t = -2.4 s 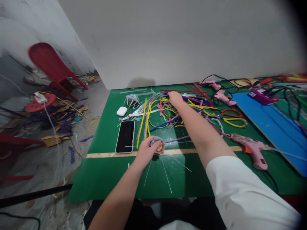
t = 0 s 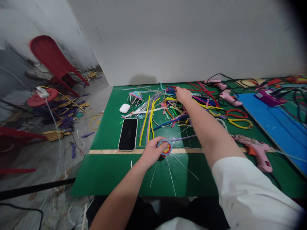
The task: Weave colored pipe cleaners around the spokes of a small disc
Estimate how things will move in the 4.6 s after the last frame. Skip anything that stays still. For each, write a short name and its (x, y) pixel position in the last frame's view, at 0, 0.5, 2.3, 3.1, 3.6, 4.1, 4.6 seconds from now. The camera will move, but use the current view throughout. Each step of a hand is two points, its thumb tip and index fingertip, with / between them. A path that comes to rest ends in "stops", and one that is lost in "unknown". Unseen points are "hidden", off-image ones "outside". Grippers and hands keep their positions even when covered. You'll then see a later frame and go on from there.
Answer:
multicolored woven disc with white spokes: (165, 148) (165, 148) (166, 150) (170, 152) stops
light blue pipe cleaner: hidden hidden outside (186, 147) (184, 149) (182, 149) (181, 149)
right hand: (176, 93)/(177, 91) (174, 95)/(174, 95) outside/(305, 119) (186, 151)/(176, 144) (179, 151)/(175, 145) (177, 151)/(175, 148) (176, 151)/(176, 149)

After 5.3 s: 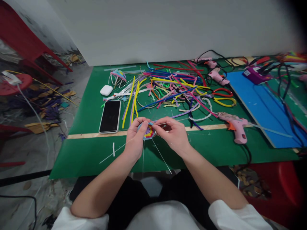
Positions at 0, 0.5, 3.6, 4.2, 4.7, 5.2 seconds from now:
multicolored woven disc with white spokes: (147, 130) (148, 131) (148, 129) (149, 132) (141, 134) (141, 131)
light blue pipe cleaner: (155, 123) (156, 123) (184, 142) (183, 145) (176, 144) (161, 129)
left hand: (147, 121)/(147, 123) (151, 125)/(149, 122) (152, 123)/(147, 120) (152, 125)/(149, 122) (144, 125)/(142, 122) (143, 124)/(143, 121)

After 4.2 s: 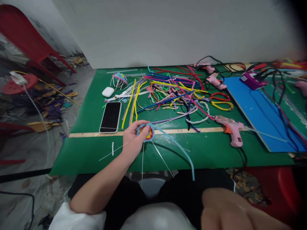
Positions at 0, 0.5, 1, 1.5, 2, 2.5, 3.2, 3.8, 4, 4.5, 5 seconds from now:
multicolored woven disc with white spokes: (146, 132) (139, 134) (139, 131) (148, 137) (147, 135) (151, 144) (143, 138) (139, 132) (139, 130) (133, 127) (141, 131)
light blue pipe cleaner: (178, 145) (171, 144) (157, 130) (168, 143) (198, 164) (238, 150) (187, 132) (164, 143) (160, 141) (156, 145) (164, 157)
left hand: (150, 126)/(147, 123) (142, 126)/(140, 123) (141, 124)/(141, 121) (152, 132)/(152, 129) (151, 130)/(153, 128) (157, 141)/(160, 139) (148, 131)/(147, 128) (143, 125)/(142, 121) (142, 124)/(141, 120) (135, 120)/(135, 116) (144, 126)/(145, 121)

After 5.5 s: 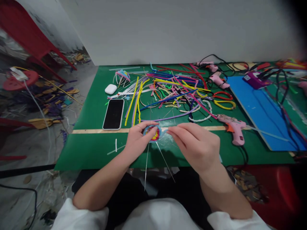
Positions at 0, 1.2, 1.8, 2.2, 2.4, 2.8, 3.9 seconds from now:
multicolored woven disc with white spokes: (153, 133) (145, 129) (154, 125) (149, 140) (150, 136) (149, 129) (159, 131)
light blue pipe cleaner: (182, 134) (165, 135) (164, 125) (159, 136) (160, 133) (158, 128) (167, 129)
left hand: (157, 128)/(158, 125) (147, 122)/(145, 117) (134, 130)/(146, 115) (152, 142)/(159, 132) (156, 133)/(157, 128) (151, 123)/(149, 120) (145, 159)/(160, 124)
right hand: (173, 132)/(171, 130) (155, 135)/(155, 131) (166, 127)/(164, 127) (159, 139)/(157, 139) (160, 132)/(156, 131) (159, 129)/(155, 124) (164, 124)/(163, 123)

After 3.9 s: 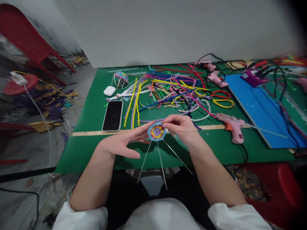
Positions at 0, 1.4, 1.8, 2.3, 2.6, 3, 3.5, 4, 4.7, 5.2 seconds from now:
multicolored woven disc with white spokes: (157, 132) (154, 136) (150, 132) (154, 139) (155, 156) (149, 135) (148, 131) (147, 130) (154, 133) (152, 135)
light blue pipe cleaner: (166, 130) (224, 141) (205, 143) (196, 136) (177, 146) (175, 130) (174, 165) (171, 165) (191, 160) (185, 159)
left hand: (143, 160)/(157, 125) (158, 132)/(159, 127) (154, 127)/(155, 123) (158, 136)/(162, 135) (162, 154)/(166, 155) (154, 130)/(153, 127) (150, 124)/(149, 122) (148, 123)/(148, 120) (153, 138)/(156, 122) (155, 129)/(152, 127)
right hand: (162, 125)/(162, 124) (183, 133)/(178, 133) (173, 138)/(173, 143) (169, 135)/(167, 136) (179, 142)/(177, 145) (168, 130)/(161, 124) (158, 130)/(152, 124) (155, 129)/(152, 127) (159, 129)/(157, 128) (157, 130)/(155, 127)

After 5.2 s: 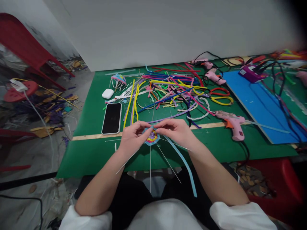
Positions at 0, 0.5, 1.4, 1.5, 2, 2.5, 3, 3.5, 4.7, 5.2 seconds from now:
multicolored woven disc with white spokes: (151, 136) (150, 136) (147, 133) (147, 133) (151, 135) (151, 154) (148, 145) (149, 137) (153, 124) (153, 125)
light blue pipe cleaner: (184, 160) (184, 152) (189, 146) (189, 146) (161, 138) (184, 150) (186, 145) (158, 133) (168, 138) (168, 138)
left hand: (153, 130)/(151, 128) (152, 129)/(151, 128) (148, 129)/(150, 126) (149, 130)/(151, 126) (153, 133)/(155, 129) (157, 149)/(159, 151) (152, 135)/(151, 134) (150, 130)/(150, 128) unknown
right hand: (156, 131)/(154, 128) (155, 133)/(155, 131) (168, 136)/(166, 136) (170, 136)/(169, 137) (164, 140)/(165, 146) (172, 146)/(174, 149) (165, 136)/(165, 140) (156, 134)/(155, 132) (158, 122)/(159, 121) (158, 122)/(159, 122)

